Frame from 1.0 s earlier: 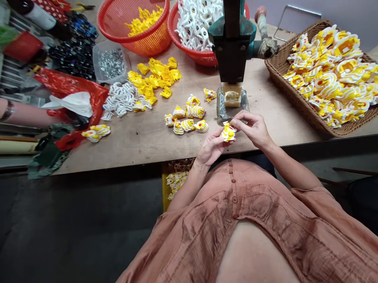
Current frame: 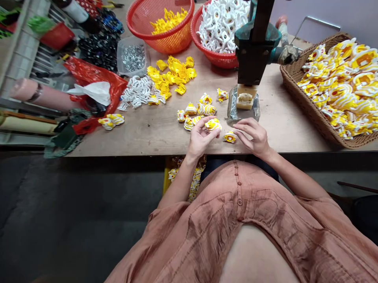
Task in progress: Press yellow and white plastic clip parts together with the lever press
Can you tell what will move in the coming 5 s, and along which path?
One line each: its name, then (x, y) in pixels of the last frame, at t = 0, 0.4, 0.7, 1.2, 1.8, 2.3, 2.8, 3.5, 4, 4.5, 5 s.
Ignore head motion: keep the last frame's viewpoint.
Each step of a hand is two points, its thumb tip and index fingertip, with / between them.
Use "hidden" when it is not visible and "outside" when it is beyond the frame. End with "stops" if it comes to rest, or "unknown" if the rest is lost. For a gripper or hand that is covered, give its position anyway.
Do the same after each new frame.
yellow and white clip: (213, 124) (220, 134) (219, 136) (214, 138) stops
yellow and white clip: (197, 120) (197, 120) (197, 120) (201, 122) (206, 129) (207, 132) (202, 136) hidden hidden (205, 142) (205, 142)
yellow and white clip: (189, 123) (189, 123) (189, 123) (189, 123) (189, 123) (189, 123) (189, 124) (200, 132) (200, 135) (201, 132) (201, 131)
yellow and white clip: (181, 116) (181, 116) (181, 116) (181, 116) (181, 116) (181, 116) (181, 116) (181, 116) (181, 116) (178, 119) (195, 134)
left hand: (221, 130)/(216, 119) (230, 142)/(226, 124) (230, 143)/(226, 125) (206, 127)/(200, 119) (213, 133)/(210, 118) (215, 136)/(210, 122) (197, 125)/(186, 120) (211, 138)/(201, 123) (204, 139)/(194, 125) (182, 117)/(182, 111) (182, 124)/(202, 128)
right hand: (234, 134)/(230, 129) (222, 132)/(219, 128) (222, 133)/(221, 132) (213, 135)/(214, 138) (210, 127)/(214, 128) (211, 130)/(213, 129) (203, 137)/(205, 140) (202, 131)/(205, 129) (202, 131)/(207, 133) (201, 141)/(202, 137) (195, 132)/(195, 129)

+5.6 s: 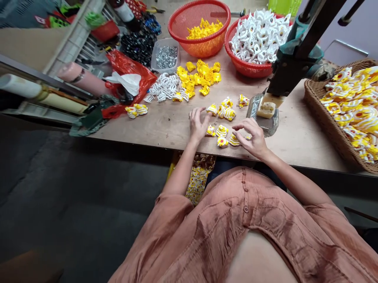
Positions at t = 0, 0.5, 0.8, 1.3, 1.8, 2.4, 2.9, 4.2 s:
yellow and white clip: (212, 110) (212, 116) (221, 123) (222, 127) (199, 127) (198, 129) stops
yellow and white clip: (222, 112) (222, 112) (222, 112) (222, 112) (222, 112) (222, 112) (222, 112) (233, 121)
yellow and white clip: (230, 114) (230, 114) (230, 114) (230, 114) (226, 113) (219, 121) (209, 120) (210, 115)
left hand: (213, 115)/(208, 113) (218, 120)/(213, 115) (228, 126)/(226, 120) (228, 129)/(227, 124) (206, 120)/(203, 120) (213, 108)/(225, 113) (210, 110)/(210, 113) (225, 106)/(241, 120)
right hand: (233, 132)/(232, 132) (238, 122)/(235, 123) (224, 123)/(221, 120) (226, 125)/(226, 125) (228, 118)/(226, 113) (224, 122)/(221, 118) (228, 120)/(226, 116) (233, 126)/(232, 117)

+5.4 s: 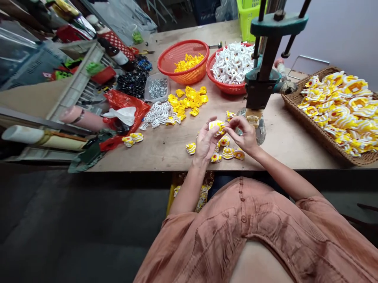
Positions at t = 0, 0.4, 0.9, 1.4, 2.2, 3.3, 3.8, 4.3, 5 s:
yellow and white clip: (217, 127) (219, 130) (187, 140) (188, 142) (188, 142) hidden hidden hidden hidden
yellow and white clip: (230, 116) (230, 116) (232, 127) (234, 140) (224, 152) hidden hidden hidden hidden
bunch of yellow and white clips: hidden hidden hidden hidden hidden (212, 142) (175, 190) (188, 199) hidden
small bunch of yellow and white clips: hidden hidden hidden hidden hidden hidden (206, 130) (206, 130) (195, 134)
left hand: (219, 124)/(219, 118) (224, 132)/(222, 122) (189, 137)/(186, 134) (218, 159)/(207, 137) (224, 164)/(221, 153) (217, 154)/(210, 138) (185, 199)/(173, 189) (183, 197)/(179, 193) (195, 139)/(194, 127)
right hand: (223, 129)/(228, 128) (225, 129)/(227, 132) (227, 121)/(224, 118) (238, 142)/(233, 135) (231, 154)/(229, 145) (211, 152)/(211, 132) (179, 202)/(171, 182) (198, 201)/(188, 193) (195, 140)/(193, 127)

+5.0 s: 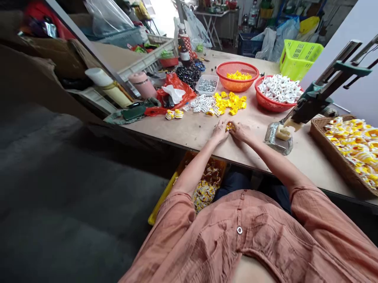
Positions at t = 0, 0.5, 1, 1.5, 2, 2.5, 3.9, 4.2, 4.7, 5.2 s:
small bunch of yellow and white clips: (230, 127) (200, 189) hidden hidden hidden hidden hidden hidden hidden hidden
yellow and white clip: hidden hidden hidden hidden hidden (331, 133) (285, 129) stops
left hand: (227, 132)/(230, 122) (202, 191)/(204, 178) unknown
right hand: (229, 131)/(230, 122) (205, 191)/(203, 182) (215, 181)/(210, 171) (255, 172)/(247, 166) (344, 131)/(337, 130) (335, 137)/(334, 131) (290, 131)/(286, 131) (290, 131)/(285, 131) (325, 107)/(312, 114) unknown

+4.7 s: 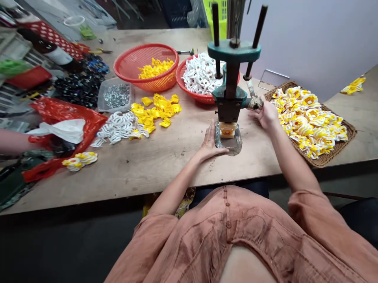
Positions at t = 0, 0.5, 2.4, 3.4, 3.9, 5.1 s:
yellow and white clip: (228, 129) (228, 129) (167, 143) (167, 152) stops
left hand: (229, 150)/(218, 120) (228, 152)/(219, 119) (167, 147)/(161, 138) (226, 135)/(224, 129) (223, 132)/(224, 130) (227, 152)/(218, 120)

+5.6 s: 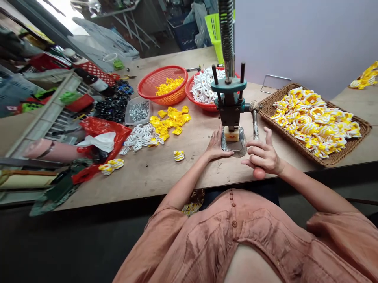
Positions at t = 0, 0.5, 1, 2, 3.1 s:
yellow and white clip: (232, 136) (232, 136) (230, 131) (200, 144) (196, 149)
yellow and white clip: hidden hidden hidden (289, 99) (240, 146)
press lever with pink knob: (258, 161) (289, 96) (250, 88) stops
left hand: (233, 153)/(222, 125) (233, 149)/(223, 125) (230, 133)/(228, 130) (203, 146)/(204, 138) (234, 151)/(236, 149)
right hand: (241, 162)/(247, 163) (254, 101)/(262, 101) (251, 75)/(252, 87) (285, 102)/(289, 98) (239, 155)/(241, 138)

